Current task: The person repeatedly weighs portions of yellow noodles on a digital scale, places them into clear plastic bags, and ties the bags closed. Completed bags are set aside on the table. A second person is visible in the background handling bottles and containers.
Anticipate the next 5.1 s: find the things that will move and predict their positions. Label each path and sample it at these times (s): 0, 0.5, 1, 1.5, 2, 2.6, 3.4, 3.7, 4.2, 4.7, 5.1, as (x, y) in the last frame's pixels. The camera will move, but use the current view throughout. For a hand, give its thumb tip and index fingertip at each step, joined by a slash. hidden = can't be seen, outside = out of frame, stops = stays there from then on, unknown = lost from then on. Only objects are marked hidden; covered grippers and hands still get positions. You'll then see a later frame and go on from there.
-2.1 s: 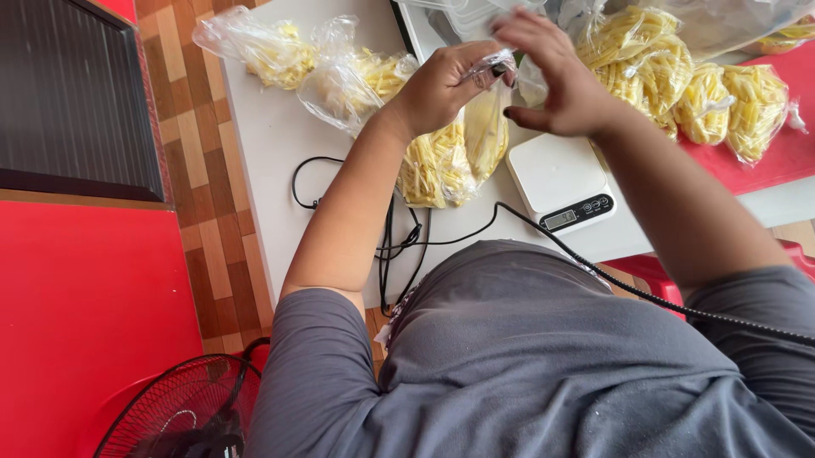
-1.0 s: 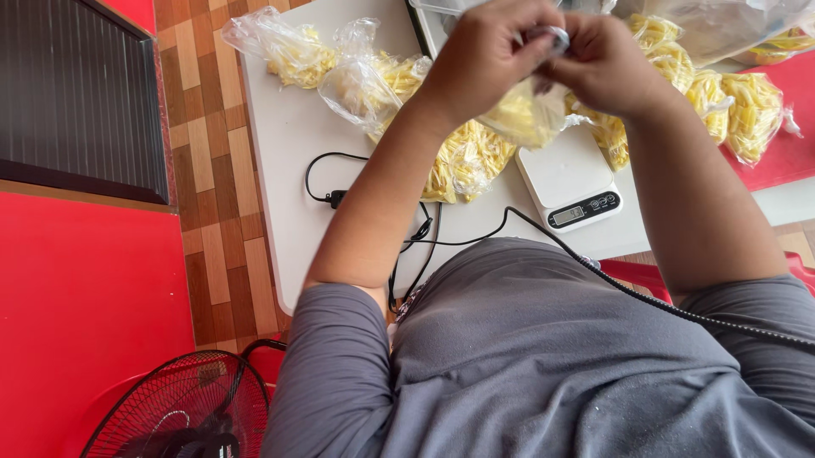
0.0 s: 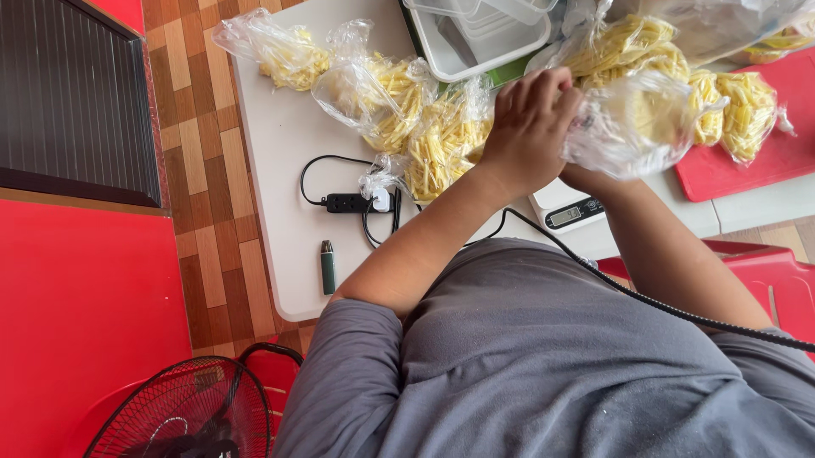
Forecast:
clear bag of yellow strips: (630, 125) (547, 186) (561, 185) (568, 157) (546, 189) (545, 208) (587, 171) (555, 164) (534, 164) (535, 173) (516, 177)
left hand: (557, 125)/(573, 100) (556, 189)/(589, 139) (608, 141)/(632, 149) (626, 31)/(659, 39) (569, 83)/(563, 92) (542, 192)/(545, 186) (561, 201)/(570, 200) (536, 156)/(530, 139) (514, 192)/(519, 162) (510, 183)/(510, 178) (504, 180)/(500, 164)
right hand: (544, 141)/(540, 105) (518, 144)/(510, 127) (608, 76)/(640, 3) (563, 101)/(565, 98) (551, 170)/(522, 148) (589, 195)/(571, 183) (570, 236)/(606, 155) (563, 187)/(613, 123) (553, 189)/(546, 144) (542, 214)/(529, 166) (546, 208)/(537, 159)

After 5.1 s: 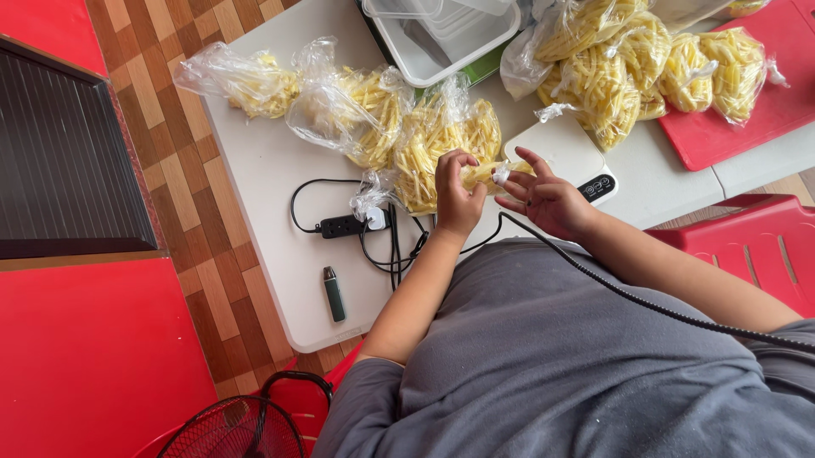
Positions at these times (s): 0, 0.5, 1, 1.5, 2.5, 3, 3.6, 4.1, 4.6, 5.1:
clear bag of yellow strips: (494, 176) (498, 175) (497, 176) (506, 178) (655, 102) (713, 65) (694, 100) stops
clear bag of yellow strips: (357, 120) (357, 120) (357, 120) (357, 120) (357, 120) (351, 128) (355, 123) (425, 147) (490, 113) (464, 136)
left hand: (486, 177)/(479, 162) (492, 180)/(485, 174) (494, 185)/(493, 179) (502, 184)/(506, 169) (485, 167)/(480, 138) (341, 141)/(320, 122) (340, 92)/(342, 91) (392, 81)/(391, 72) (403, 115)/(393, 106) (472, 59)/(459, 24)
right hand: (532, 199)/(516, 149) (513, 200)/(505, 154) (513, 195)/(503, 174) (515, 178)/(519, 161) (640, 138)/(657, 124) (707, 99)/(733, 64) (567, 133)/(551, 126) (486, 83)/(460, 58) (563, 73)/(567, 52) (480, 112)/(487, 47)

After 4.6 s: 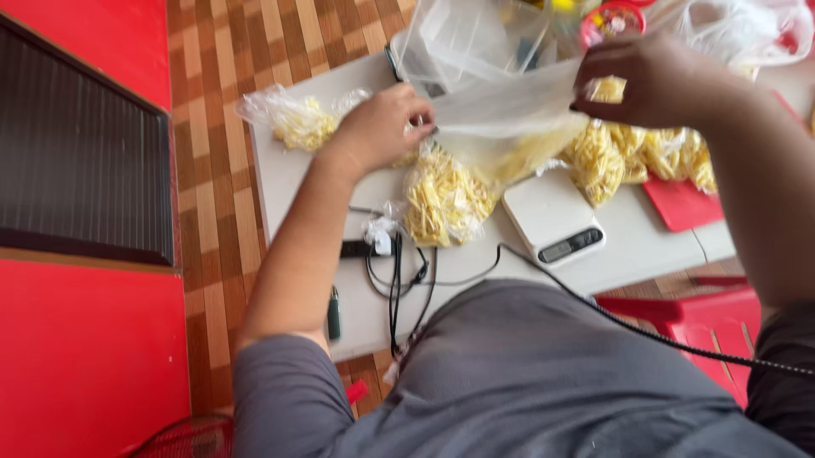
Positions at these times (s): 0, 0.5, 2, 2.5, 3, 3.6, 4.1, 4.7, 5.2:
clear bag of yellow strips: (516, 137) (494, 150) (515, 163) (485, 142) (486, 139) (514, 219) (541, 233) (539, 209) (532, 217)
left hand: (435, 141)/(426, 133) (502, 96)/(494, 67) (532, 117)/(534, 100) (491, 101)/(492, 112) (517, 97)/(518, 107) (538, 196)/(531, 170) (539, 239)/(541, 212) (562, 233)/(571, 223) (516, 236)/(521, 214)
right hand: (577, 116)/(581, 100) (504, 141)/(514, 89) (574, 172)/(582, 149) unknown

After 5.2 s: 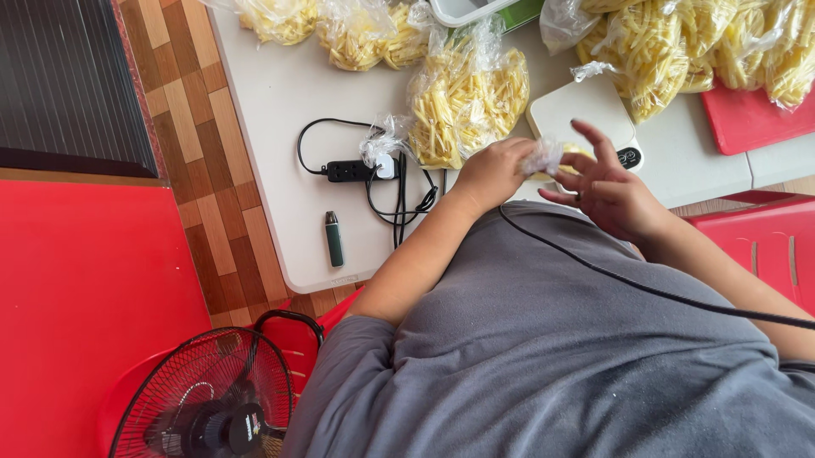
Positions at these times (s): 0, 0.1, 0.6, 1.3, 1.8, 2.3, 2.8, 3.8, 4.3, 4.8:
clear bag of yellow strips: (554, 159) (554, 171) (575, 160) (552, 166) (549, 163) (572, 167) (775, 15) (752, 23) stops
clear bag of yellow strips: (465, 79) (465, 79) (465, 79) (465, 79) (465, 79) (465, 79) (465, 79) (492, 61) (508, 73) (572, 55)
left hand: (531, 173)/(539, 147) (530, 175)/(544, 157) (573, 164)/(570, 148) (548, 159)/(546, 151) (558, 174)/(562, 155) (565, 160)/(567, 153) (472, 112)/(471, 92) (472, 28)/(479, 16) (470, 48)/(478, 34) (509, 31)/(537, 15)
right hand: (584, 197)/(578, 122) (594, 212)/(574, 138) (623, 168)/(600, 123) (566, 168)/(563, 134) (567, 161)/(584, 133) (574, 178)/(587, 134) (760, 45)/(809, 14) (518, 71)/(533, 4) (523, 53)/(533, 39) outside

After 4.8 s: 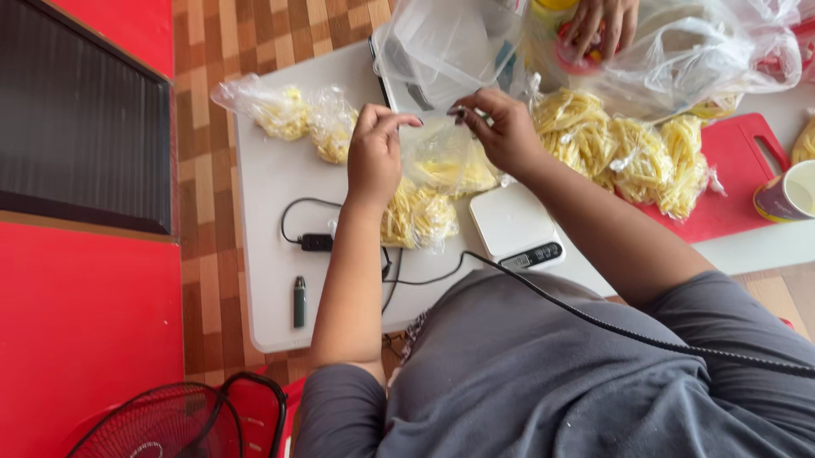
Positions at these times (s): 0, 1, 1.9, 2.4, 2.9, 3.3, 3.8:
clear bag of yellow strips: (448, 160) (438, 239) (521, 212) (464, 146) (501, 204) (498, 241) (478, 239)
left hand: (396, 138)/(414, 129) (463, 204)/(437, 209) (450, 207)/(437, 194) (441, 119)/(432, 114) (494, 230)/(499, 194) (497, 225)/(508, 201) (533, 147)/(552, 136)
right hand: (461, 120)/(456, 117) (469, 244)/(463, 231) (537, 178)/(556, 164) (512, 100)/(507, 93) (460, 176)/(468, 169) (524, 195)/(539, 143) (489, 186)/(496, 189)

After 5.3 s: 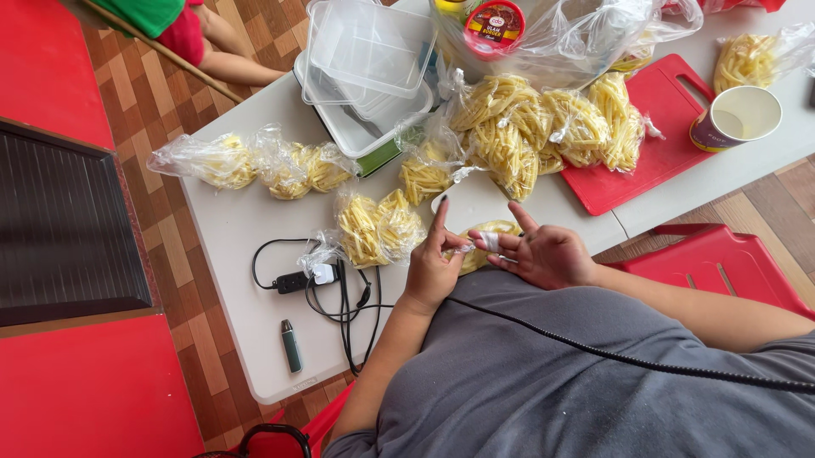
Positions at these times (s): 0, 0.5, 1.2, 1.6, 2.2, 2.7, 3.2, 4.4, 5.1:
clear bag of yellow strips: (484, 244) (480, 224) (465, 220) (477, 215) (482, 211) (481, 211) (498, 218) (594, 112) (584, 111)
clear bag of yellow strips: (428, 173) (428, 173) (428, 173) (428, 173) (428, 173) (428, 173) (428, 173) (428, 173) (446, 155)
left hand: (466, 248)/(447, 199) (489, 247)/(511, 218) (472, 226)/(461, 209) (476, 219)/(464, 201) (476, 219)/(469, 205) (485, 226)/(480, 210) (498, 237)/(500, 213) (429, 184)/(421, 148) (409, 122)/(409, 105)
right hand: (532, 241)/(501, 200) (498, 263)/(489, 188) (502, 239)/(474, 185) (500, 238)/(474, 189) (492, 234)/(471, 201) (488, 229)/(476, 188) (506, 227)/(507, 200) (614, 87)/(639, 57) (431, 133)/(436, 105)

